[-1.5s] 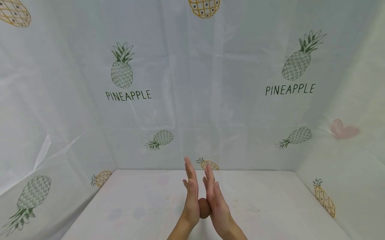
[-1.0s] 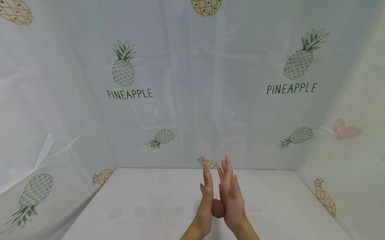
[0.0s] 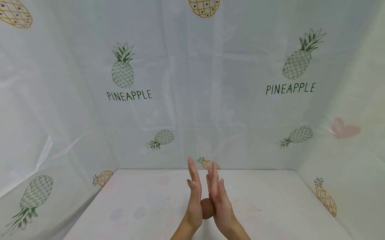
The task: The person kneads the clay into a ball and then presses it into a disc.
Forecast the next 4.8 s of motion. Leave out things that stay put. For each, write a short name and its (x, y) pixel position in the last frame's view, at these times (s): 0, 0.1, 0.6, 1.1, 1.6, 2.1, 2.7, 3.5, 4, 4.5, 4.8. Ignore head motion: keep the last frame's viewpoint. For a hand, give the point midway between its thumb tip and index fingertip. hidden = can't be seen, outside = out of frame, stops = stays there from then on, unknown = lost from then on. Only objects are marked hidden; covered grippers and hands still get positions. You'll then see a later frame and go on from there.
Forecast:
brown clay ball: (207, 209) (206, 208) (217, 209) (225, 211) (209, 210) (202, 208) (217, 210) (208, 211) (202, 208) (211, 209) (224, 211)
left hand: (192, 171) (190, 170) (205, 177) (215, 183) (194, 173) (182, 168) (205, 177) (193, 172) (182, 167) (197, 173) (213, 181)
right hand: (220, 172) (221, 172) (237, 167) (243, 165) (218, 173) (216, 174) (233, 168) (216, 174) (214, 175) (225, 171) (240, 166)

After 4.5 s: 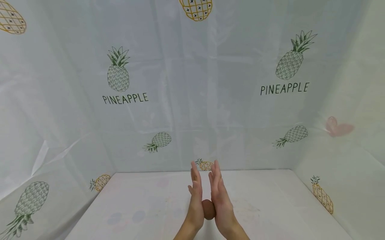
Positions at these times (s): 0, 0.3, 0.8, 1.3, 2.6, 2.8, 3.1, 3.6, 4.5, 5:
brown clay ball: (208, 209) (221, 211) (217, 212) (205, 210) (212, 211) (203, 210) (194, 209) (206, 208) (210, 211) (201, 210)
left hand: (194, 174) (209, 182) (204, 180) (188, 172) (197, 177) (185, 172) (171, 168) (190, 173) (195, 176) (183, 171)
right hand: (221, 171) (236, 166) (226, 169) (215, 173) (221, 171) (212, 174) (205, 177) (220, 170) (218, 172) (212, 174)

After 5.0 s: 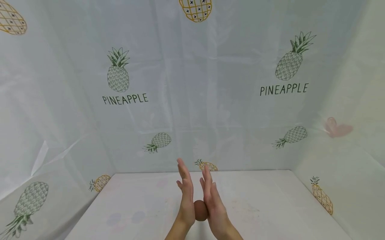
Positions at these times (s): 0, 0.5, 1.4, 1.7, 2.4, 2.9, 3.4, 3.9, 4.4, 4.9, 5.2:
brown clay ball: (200, 211) (213, 211) (203, 212) (202, 210) (220, 212) (203, 212) (197, 210) (213, 211) (215, 212) (199, 211) (197, 209)
left hand: (183, 171) (200, 178) (187, 172) (185, 171) (208, 183) (187, 172) (175, 168) (199, 176) (203, 179) (180, 171) (176, 169)
right hand: (212, 175) (230, 169) (214, 174) (216, 173) (236, 166) (213, 174) (210, 175) (227, 169) (228, 168) (207, 177) (208, 176)

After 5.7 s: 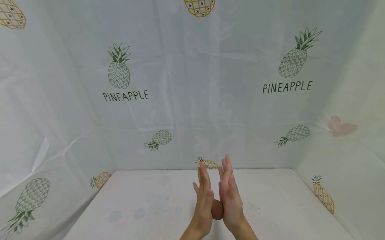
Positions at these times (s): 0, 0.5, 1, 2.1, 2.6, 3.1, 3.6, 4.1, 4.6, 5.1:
brown clay ball: (217, 209) (216, 210) (201, 208) (222, 211) (202, 208) (212, 208) (228, 210) (204, 209) (213, 208) (228, 210)
left hand: (206, 178) (204, 178) (183, 168) (212, 184) (184, 170) (200, 175) (217, 187) (190, 172) (200, 175) (218, 187)
right hand: (232, 166) (230, 168) (214, 173) (236, 165) (214, 173) (228, 168) (245, 163) (215, 173) (229, 167) (245, 163)

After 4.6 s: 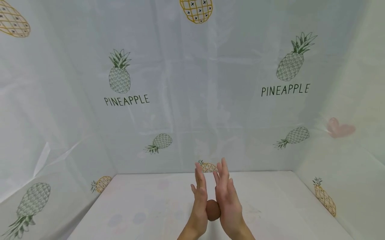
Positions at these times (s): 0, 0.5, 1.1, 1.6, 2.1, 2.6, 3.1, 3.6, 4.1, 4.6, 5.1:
brown clay ball: (213, 210) (228, 212) (207, 211) (204, 208) (222, 212) (212, 212) (197, 212) (207, 211) (223, 213) (217, 213) (202, 211)
left hand: (200, 178) (217, 189) (190, 175) (187, 173) (210, 184) (197, 179) (176, 170) (194, 174) (213, 184) (205, 181) (184, 171)
right hand: (229, 169) (245, 165) (217, 174) (221, 173) (238, 166) (221, 173) (206, 180) (220, 175) (241, 166) (229, 170) (216, 175)

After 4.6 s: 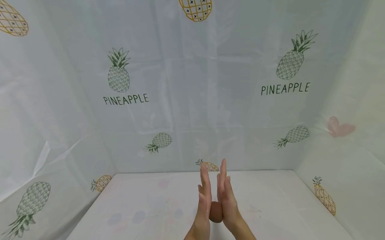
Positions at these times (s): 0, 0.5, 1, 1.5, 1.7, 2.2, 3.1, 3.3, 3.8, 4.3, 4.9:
brown clay ball: (216, 212) (201, 210) (213, 210) (219, 212) (213, 211) (197, 210) (218, 211) (220, 212) (211, 213) (199, 212) (208, 210)
left hand: (204, 181) (183, 171) (201, 179) (210, 183) (201, 178) (178, 169) (207, 181) (210, 183) (198, 178) (180, 170) (194, 175)
right hand: (228, 169) (216, 175) (230, 168) (233, 167) (223, 171) (209, 177) (231, 167) (234, 166) (221, 171) (208, 177) (221, 171)

